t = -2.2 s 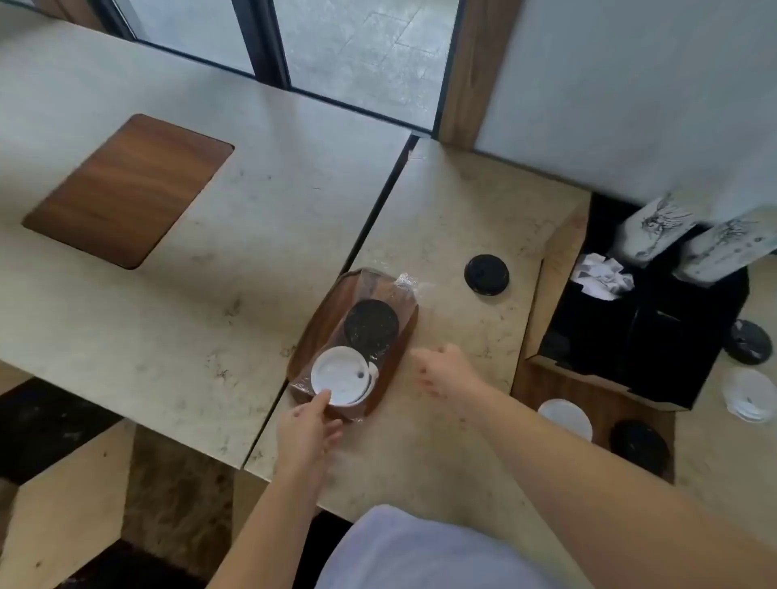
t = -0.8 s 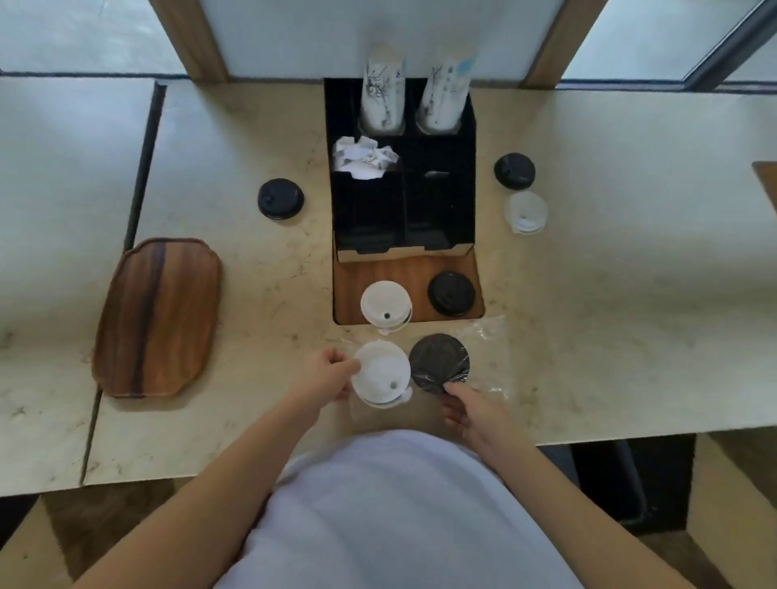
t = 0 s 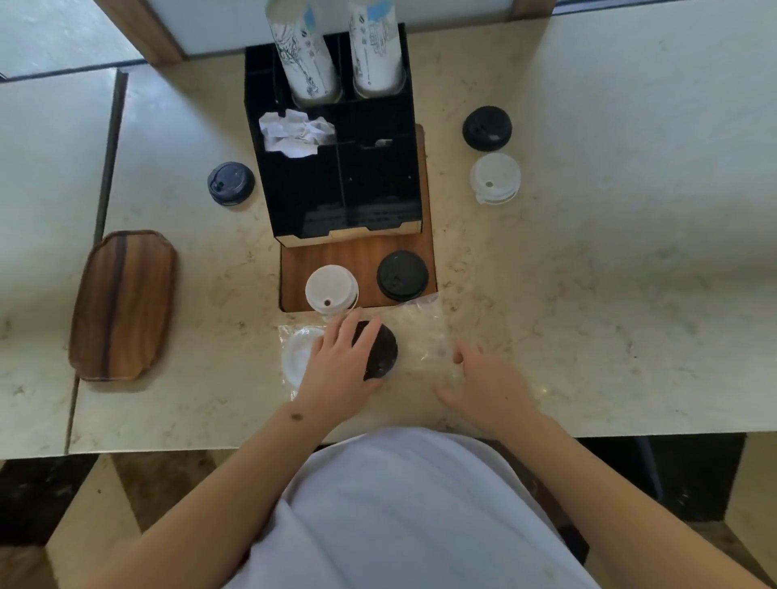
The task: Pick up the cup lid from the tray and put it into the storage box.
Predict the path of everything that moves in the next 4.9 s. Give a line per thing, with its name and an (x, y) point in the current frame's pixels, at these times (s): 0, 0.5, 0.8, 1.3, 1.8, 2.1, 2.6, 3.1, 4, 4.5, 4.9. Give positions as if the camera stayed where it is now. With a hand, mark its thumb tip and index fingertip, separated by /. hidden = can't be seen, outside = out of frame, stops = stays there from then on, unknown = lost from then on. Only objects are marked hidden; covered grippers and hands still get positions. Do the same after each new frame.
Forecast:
clear plastic wrapper: (382, 342) (389, 344) (384, 343) (387, 347) (383, 345) (386, 345) (383, 348) (366, 352) (343, 362) (326, 342) (333, 317)
stack of black cup lids: (376, 350) (383, 348) (380, 349) (381, 349) (379, 350) (377, 352) (373, 354) (361, 358) (325, 369) (361, 332) (348, 251)
stack of white cup lids: (302, 356) (304, 357) (302, 356) (301, 355) (301, 355) (302, 357) (297, 358) (315, 366) (289, 365) (276, 352) (277, 340)
left hand: (382, 379)/(375, 320) (378, 374)/(375, 317) (377, 376)/(376, 317) (378, 375)/(377, 320) (377, 376)/(374, 319) (381, 383)/(371, 321) (377, 386)/(369, 323) (326, 393)/(316, 325) (295, 389)/(292, 330) (281, 375)/(275, 321) (282, 359)/(276, 309)
right hand: (438, 384)/(457, 368) (448, 371)/(452, 372) (453, 364)/(455, 370) (481, 360)/(485, 366) (445, 328)/(446, 317) (447, 335)/(443, 331) (450, 343)/(444, 335) (392, 355)/(385, 342) (331, 359)/(340, 355) (365, 325)/(376, 321) (333, 237)/(356, 224)

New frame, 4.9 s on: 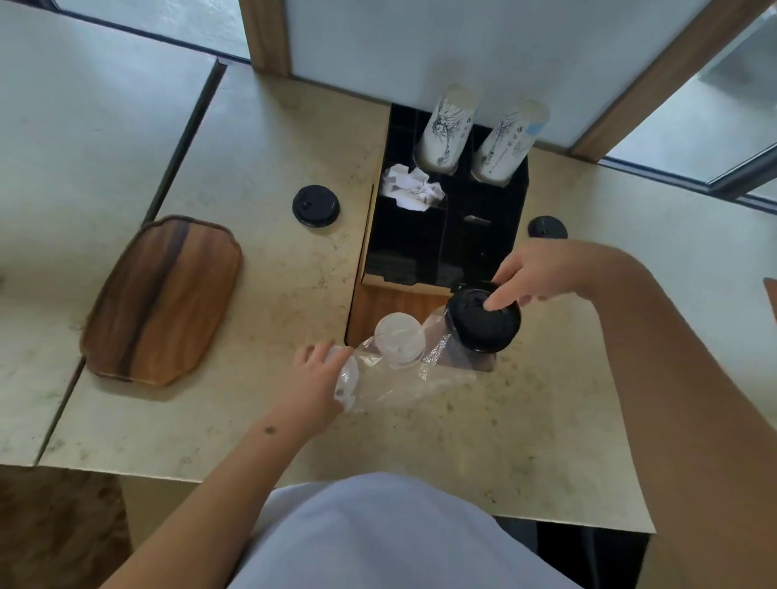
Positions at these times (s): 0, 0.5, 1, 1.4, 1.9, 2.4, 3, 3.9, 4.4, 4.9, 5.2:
clear plastic wrapper: (410, 368) (416, 380) (410, 382) (413, 381) (389, 393) (406, 409) (411, 425) (363, 400) (389, 397) (405, 398) (400, 401)
stack of black cup lids: (483, 318) (401, 232) (391, 254) (401, 254) stops
stack of white cup lids: (345, 378) (347, 378) (347, 376) (347, 377) (335, 378) (359, 398) (375, 406) (480, 336) (469, 248) (452, 263) (457, 264)
left hand: (346, 399)/(350, 346) (339, 397)/(353, 347) (346, 399)/(351, 347) (346, 401)/(350, 347) (331, 368)/(301, 349) (336, 406)/(334, 400) (335, 386)/(339, 394) (264, 379)/(267, 392) (304, 367)/(310, 374) (315, 366)/(320, 374) (314, 366)/(320, 371)
right hand: (481, 303)/(490, 294) (403, 253)/(413, 221) (403, 274)/(402, 264) (475, 307)/(469, 310) (436, 397)/(423, 396) (378, 402)/(379, 406) (387, 416)/(384, 413) (489, 336)/(493, 341) (461, 271)/(484, 250) (459, 286)/(458, 273) (456, 304)/(456, 294)

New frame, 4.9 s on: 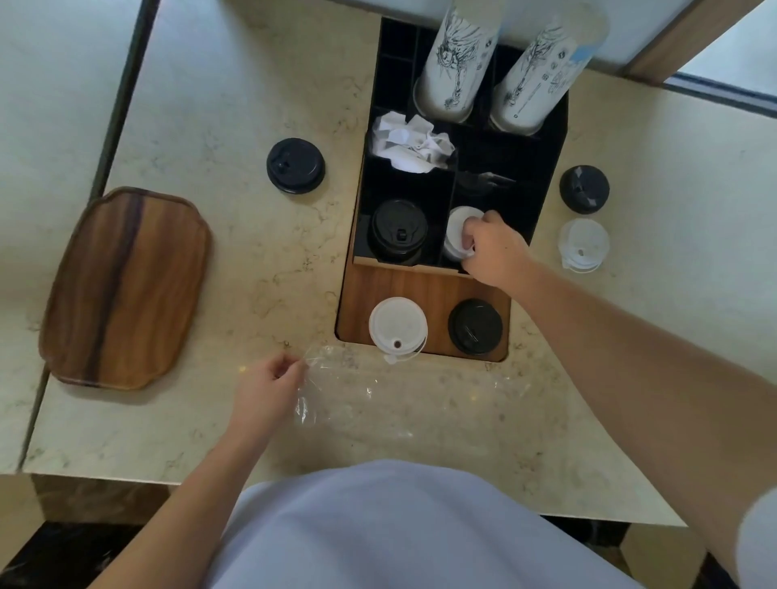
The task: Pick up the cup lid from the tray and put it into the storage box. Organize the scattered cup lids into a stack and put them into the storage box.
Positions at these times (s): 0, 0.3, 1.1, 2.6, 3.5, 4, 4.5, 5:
clear plastic wrapper: (403, 395) (397, 398) (354, 392) (234, 337) stops
white cup lid: (398, 325) (398, 325) (398, 325) (396, 326) (464, 320) (485, 304) (439, 312) (408, 355)
translucent white cup lid: (584, 244) (584, 244) (584, 244) (584, 244) (584, 244) (585, 241) (575, 244) (429, 352)
left hand: (302, 363)/(308, 372) (300, 364)/(306, 371) (252, 421)/(253, 420) (280, 387)/(278, 399) (454, 280)/(481, 303) (486, 267)/(503, 277) (440, 278)/(454, 292) (411, 301)/(452, 323)
right hand: (470, 263)/(469, 246) (463, 292)/(465, 279) (439, 382)/(443, 382) (389, 354)/(413, 307) (452, 350)/(480, 294) (568, 253)/(604, 232) (554, 248)/(607, 222) (415, 395)/(430, 301)

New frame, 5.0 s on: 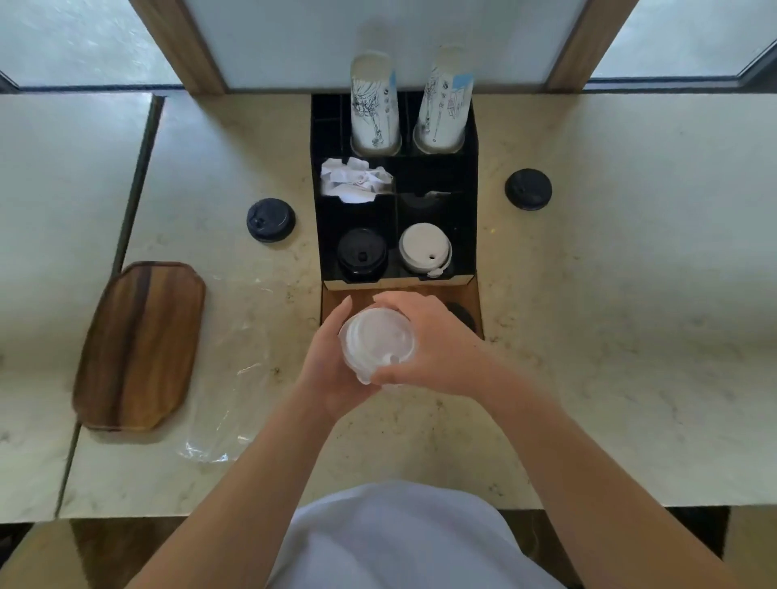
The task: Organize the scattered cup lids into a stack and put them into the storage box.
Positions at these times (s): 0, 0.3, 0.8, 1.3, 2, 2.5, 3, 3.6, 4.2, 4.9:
white cup lid: (368, 351) (345, 359) (353, 347) (396, 299) (418, 243) (418, 248) (417, 252) (427, 246) stops
translucent white cup lid: (379, 341) (349, 353) (355, 342) (399, 294) (420, 238) (419, 245) (418, 249) (427, 243) stops
black cup lid: (461, 318) (461, 318) (461, 318) (461, 318) (461, 318) (461, 318) (461, 318) (461, 318) (442, 319) (422, 295)
left hand: (359, 301)/(406, 318) (330, 310)/(382, 329) (356, 313)/(380, 311) (392, 275)/(401, 279) (355, 266)/(330, 216) (350, 283)/(318, 226) (348, 282)/(318, 225) (372, 312)/(365, 289) (401, 320)/(402, 319) (420, 260)/(444, 271)
right hand: (366, 378)/(374, 298) (334, 393)/(340, 313) (338, 373)/(340, 310) (383, 326)/(399, 260) (422, 268)/(430, 207) (436, 274)/(417, 219) (436, 274)/(415, 223) (440, 279)/(449, 220) (422, 339)/(461, 288) (517, 200)/(546, 181)

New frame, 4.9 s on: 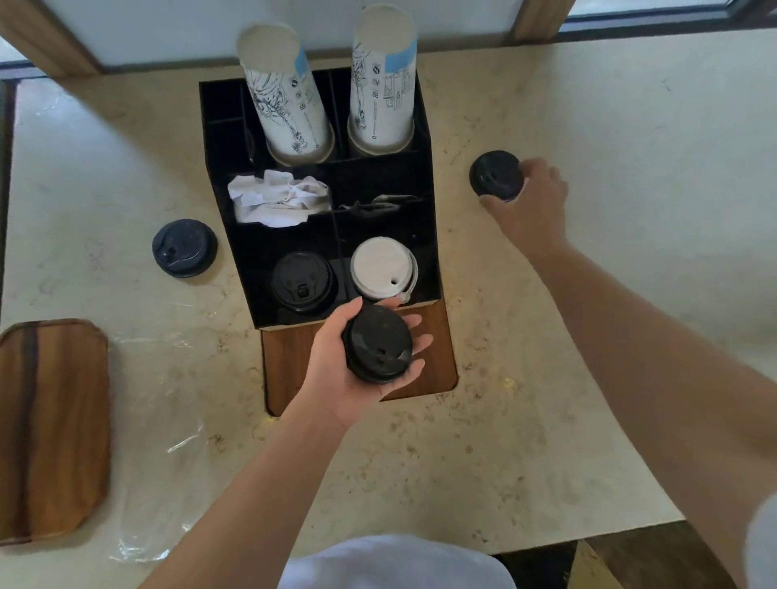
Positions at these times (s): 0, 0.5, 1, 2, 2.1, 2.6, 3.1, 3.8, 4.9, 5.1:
black cup lid: (378, 344) (363, 336) (363, 354) (186, 422) (158, 405) (128, 357) (148, 370) (162, 509) (197, 531) (210, 523)
black cup lid: (497, 176) (481, 185) (436, 251) (214, 397) (180, 384) (155, 344) (172, 356) (197, 472) (236, 487) (246, 483)
black cup lid: (185, 248) (185, 248) (185, 248) (185, 248) (185, 248) (176, 248) (100, 317) (178, 490) (234, 505) (245, 501)
left hand: (371, 302)/(404, 306) (356, 297)/(389, 302) (356, 312)/(394, 315) (165, 388)/(205, 356) (126, 366)/(177, 337) (81, 333)/(131, 294) (99, 329)/(172, 296) (140, 415)/(202, 404) (156, 474)/(256, 407) (185, 454)/(255, 401)
right hand: (485, 199)/(519, 171) (461, 203)/(501, 161) (404, 285)/(456, 221) (191, 469)/(171, 371) (117, 415)/(129, 349) (185, 268)/(170, 226) (95, 376)/(87, 271) (202, 548)/(53, 472) outside/(176, 449) outside/(171, 468)

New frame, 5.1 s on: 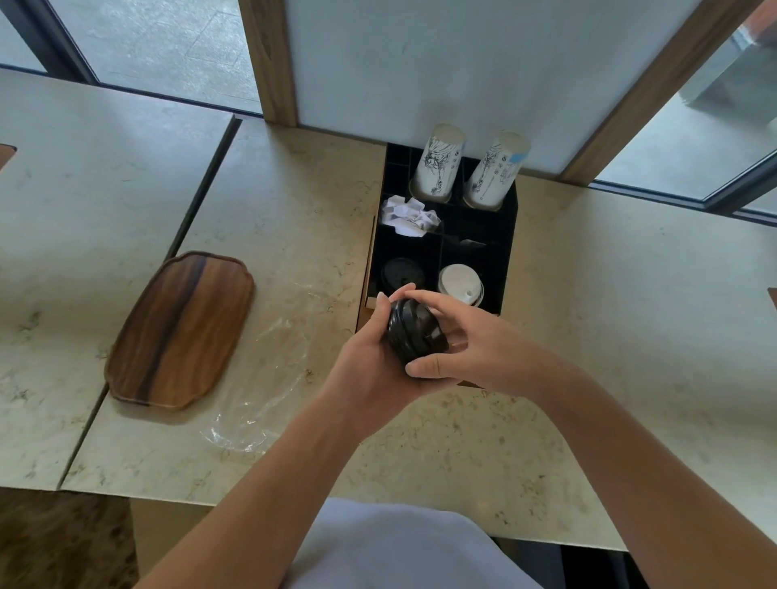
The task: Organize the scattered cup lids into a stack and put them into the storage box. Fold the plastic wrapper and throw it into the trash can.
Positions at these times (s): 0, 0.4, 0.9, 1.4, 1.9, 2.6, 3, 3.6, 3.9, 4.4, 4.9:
clear plastic wrapper: (267, 374) (267, 374) (267, 374) (267, 374) (267, 374) (269, 393) (300, 387) (313, 364) (328, 414) (385, 422) (374, 422)
black cup lid: (403, 334) (412, 339) (401, 270) (392, 276) (391, 276) (403, 276) stops
black cup lid: (413, 332) (417, 337) (407, 269) (394, 275) (392, 275) (403, 274) stops
black cup lid: (424, 329) (422, 335) (414, 268) (398, 274) (395, 273) (404, 271) stops
left hand: (390, 299)/(425, 291) (425, 331)/(425, 306) (375, 279)/(366, 256) (366, 285)/(370, 246) (371, 286)/(368, 247) (217, 420)/(212, 441) (246, 431)/(248, 437) (250, 360)/(283, 390) (276, 396)/(293, 417) (299, 368)/(306, 366) (294, 339)/(299, 349)
right hand: (407, 369)/(401, 290) (402, 368)/(393, 310) (414, 291)/(409, 239) (405, 292)/(391, 251) (405, 294)/(392, 246) (285, 390)/(300, 405) (317, 426)/(324, 425) (332, 385)/(319, 290) (328, 402)/(303, 384) (364, 400)/(354, 403) (419, 404)/(420, 411)

